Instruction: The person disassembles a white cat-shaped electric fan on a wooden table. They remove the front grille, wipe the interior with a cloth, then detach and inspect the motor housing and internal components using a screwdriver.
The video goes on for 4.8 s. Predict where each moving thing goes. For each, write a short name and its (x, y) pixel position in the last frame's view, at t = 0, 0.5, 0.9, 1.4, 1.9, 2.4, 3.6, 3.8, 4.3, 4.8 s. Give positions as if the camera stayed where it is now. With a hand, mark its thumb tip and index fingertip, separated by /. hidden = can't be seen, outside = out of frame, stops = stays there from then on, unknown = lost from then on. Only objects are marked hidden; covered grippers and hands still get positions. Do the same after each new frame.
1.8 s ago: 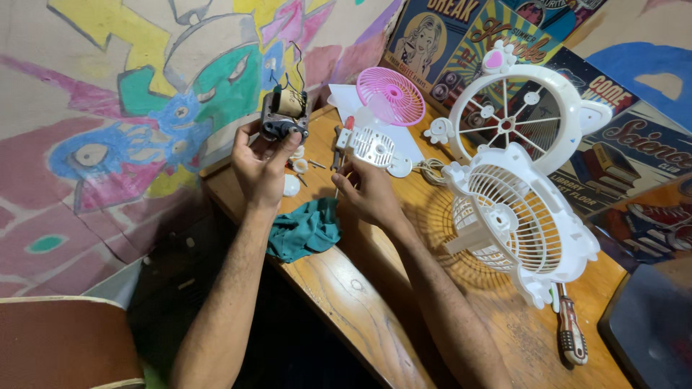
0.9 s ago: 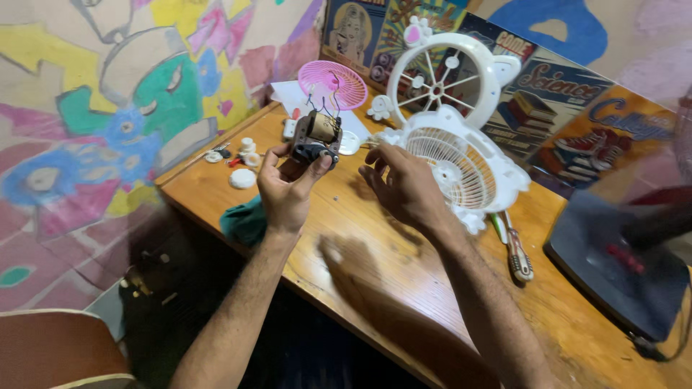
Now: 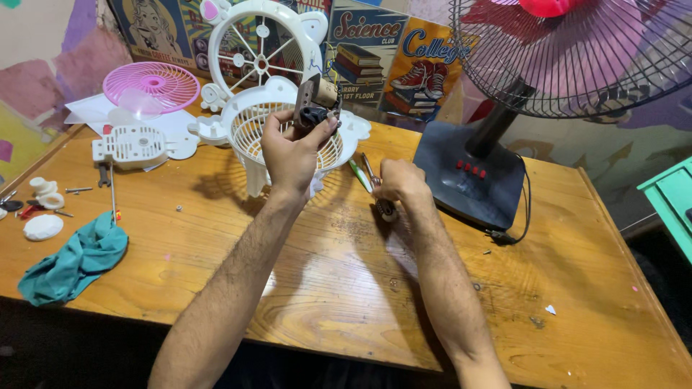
small fan motor with coil and wires: (317, 105) (336, 84) (332, 56) (311, 59) (300, 58) (302, 62) stops
screwdriver with stars-and-stripes handle: (379, 192) (382, 185) (416, 123) (395, 80) (379, 87) (374, 89) (378, 82) (375, 81) (378, 84) (385, 85)
left hand: (330, 120)/(303, 111) (344, 98)/(324, 92) (332, 68)/(326, 56) (308, 63)/(299, 47) (307, 70)/(285, 49) (312, 76)/(289, 50) stops
right hand: (377, 195)/(386, 178) (377, 187)/(390, 172) (423, 116)/(424, 120) (408, 97)/(419, 77) (387, 101)/(397, 81) (382, 111)/(387, 88) (391, 99)/(414, 69) (384, 101)/(405, 73) (393, 104)/(403, 75) (400, 89)/(425, 73)

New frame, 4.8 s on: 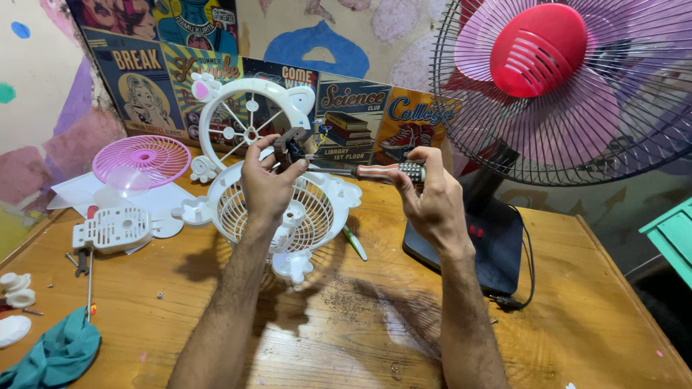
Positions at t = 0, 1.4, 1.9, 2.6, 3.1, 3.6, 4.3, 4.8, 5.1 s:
right hand: (389, 175)/(412, 158) (385, 179)/(412, 161) (383, 177)/(407, 163) (382, 187)/(404, 166) (385, 195)/(398, 170) (392, 186)/(419, 155) (388, 190)/(414, 162) (394, 176)/(414, 171) (390, 190)/(409, 164)

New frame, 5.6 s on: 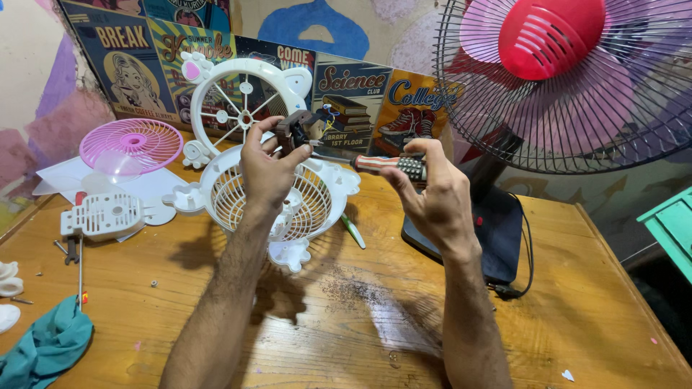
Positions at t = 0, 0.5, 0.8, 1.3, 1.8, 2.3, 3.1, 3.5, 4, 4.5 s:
small fan motor with coil and wires: (298, 130) (298, 129) (294, 120) (290, 124) (335, 152) (342, 165) (350, 169) (350, 169) (366, 180) (351, 212)
screwdriver with stars-and-stripes handle: (373, 164) (372, 165) (371, 167) (394, 150) (409, 187) (396, 205) (377, 228) (379, 226) (391, 238) (391, 238)
left hand: (308, 148)/(284, 120) (307, 147)/(283, 116) (301, 142)/(275, 111) (297, 138)/(270, 113) (331, 157)/(323, 139) (340, 169)/(330, 150) (347, 174)/(339, 152) (344, 175)/(338, 152) (358, 196)/(364, 161) (336, 234)/(343, 190)
right hand: (382, 175)/(410, 153) (382, 181)/(400, 155) (382, 173)/(397, 168) (408, 153)/(417, 148) (387, 182)/(409, 178) (376, 204)/(392, 198) (376, 238)/(384, 215) (380, 225)/(389, 208) (388, 176)/(388, 159) (355, 209)/(353, 191)

